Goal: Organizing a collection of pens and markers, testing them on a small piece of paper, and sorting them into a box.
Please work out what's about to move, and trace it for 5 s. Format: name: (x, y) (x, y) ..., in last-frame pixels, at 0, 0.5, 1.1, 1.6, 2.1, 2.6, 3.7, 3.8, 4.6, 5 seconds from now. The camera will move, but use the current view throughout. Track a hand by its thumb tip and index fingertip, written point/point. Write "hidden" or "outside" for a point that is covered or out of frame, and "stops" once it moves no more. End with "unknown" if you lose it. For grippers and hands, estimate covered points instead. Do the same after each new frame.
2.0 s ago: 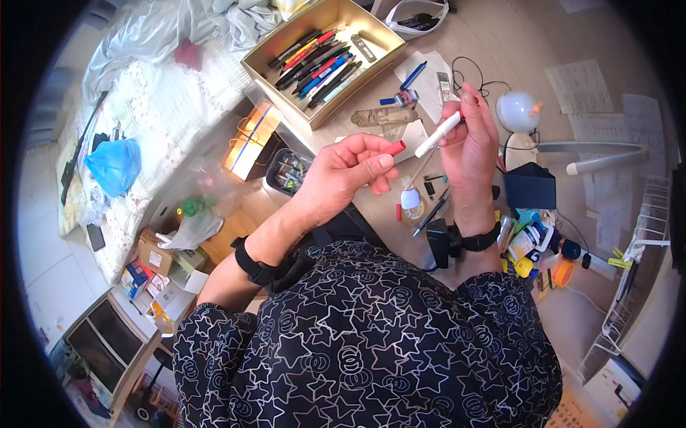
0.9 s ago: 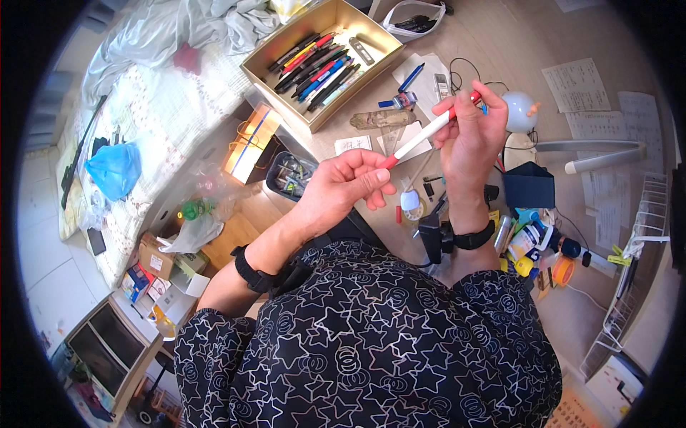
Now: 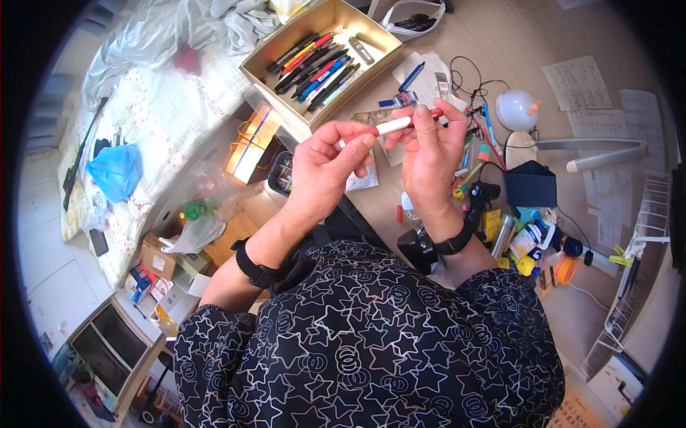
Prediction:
white and red pen: (399, 124) (405, 136) (405, 137) (397, 148) (402, 152) (396, 154) (447, 112) (450, 110) (416, 128) (403, 127)
red pen cap: (359, 137) (371, 140) (369, 149) (364, 162) (372, 172) (368, 188) (341, 197) (341, 197) hidden hidden
left hand: (369, 140)/(373, 132) (386, 149)/(378, 134) (381, 158)/(376, 139) (371, 170)/(375, 155) (372, 178)/(383, 171) (374, 169)/(389, 186) (343, 161)/(367, 181) (337, 158)/(363, 176) (384, 151)/(389, 172) (366, 160)/(361, 159)
right hand: (425, 110)/(434, 101) (438, 122)/(418, 117) (446, 120)/(420, 112) (456, 122)/(411, 118) (450, 121)/(418, 122) (430, 117)/(411, 119) (471, 88)/(459, 89) (482, 89)/(471, 90) (456, 99)/(436, 94) (433, 107)/(419, 101)

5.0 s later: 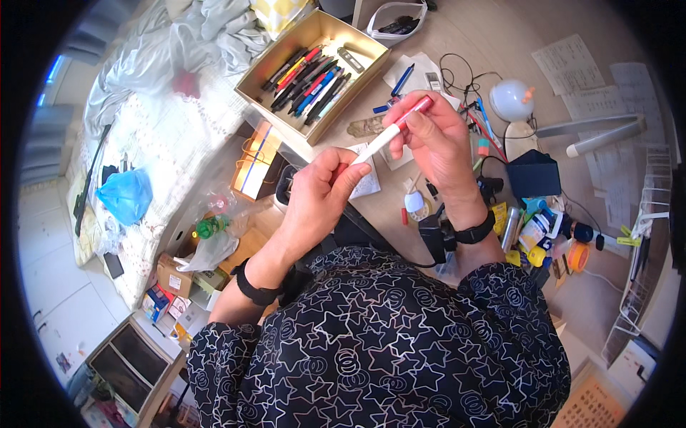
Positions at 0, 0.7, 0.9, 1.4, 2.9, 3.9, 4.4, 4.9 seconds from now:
white and red pen: (391, 132) (412, 188) (415, 157) (405, 126) (414, 180) (389, 150) (371, 154) (333, 165)
left hand: (361, 168)/(356, 167) (367, 158)/(388, 162) (370, 160)/(391, 164) (355, 154)/(370, 149) (364, 150)/(372, 156) (342, 149)/(374, 170) (339, 145)/(360, 162) (329, 174)/(340, 174)
right hand: (415, 109)/(402, 105) (393, 190)/(403, 163) (416, 151)/(423, 124) (405, 121)/(402, 122) (397, 159)/(379, 154) (408, 133)/(415, 112) (385, 142)/(395, 120) (340, 168)/(344, 137)

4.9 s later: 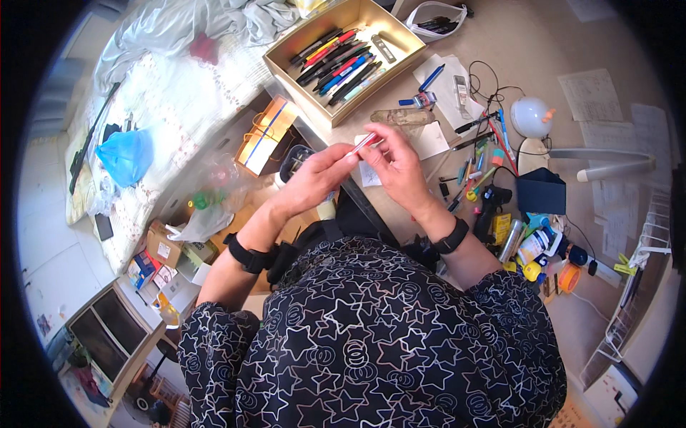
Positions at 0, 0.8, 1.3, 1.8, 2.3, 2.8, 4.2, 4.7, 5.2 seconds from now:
black marker: (475, 122) (475, 122) (479, 123) (466, 123) (388, 153) (377, 162) (340, 138) stops
black marker cap: (463, 128) (463, 128) (460, 129) (446, 150) (395, 177) (397, 179) (403, 177) (404, 173) (406, 167)
left hand: (352, 157)/(362, 159) (287, 171)/(285, 157) (315, 166)/(315, 154) (349, 163)/(350, 153) (372, 127)/(382, 132) (345, 133)/(357, 141) (301, 113)/(315, 115) (299, 117)/(313, 120) (294, 117)/(307, 119)
right hand: (363, 153)/(373, 123) (478, 139)/(481, 131) (466, 126)/(469, 133) (449, 134)/(446, 142) (388, 186)/(388, 178) (386, 182)/(389, 173) (387, 185)/(389, 173) (388, 182)/(391, 164) (392, 174)/(393, 153)

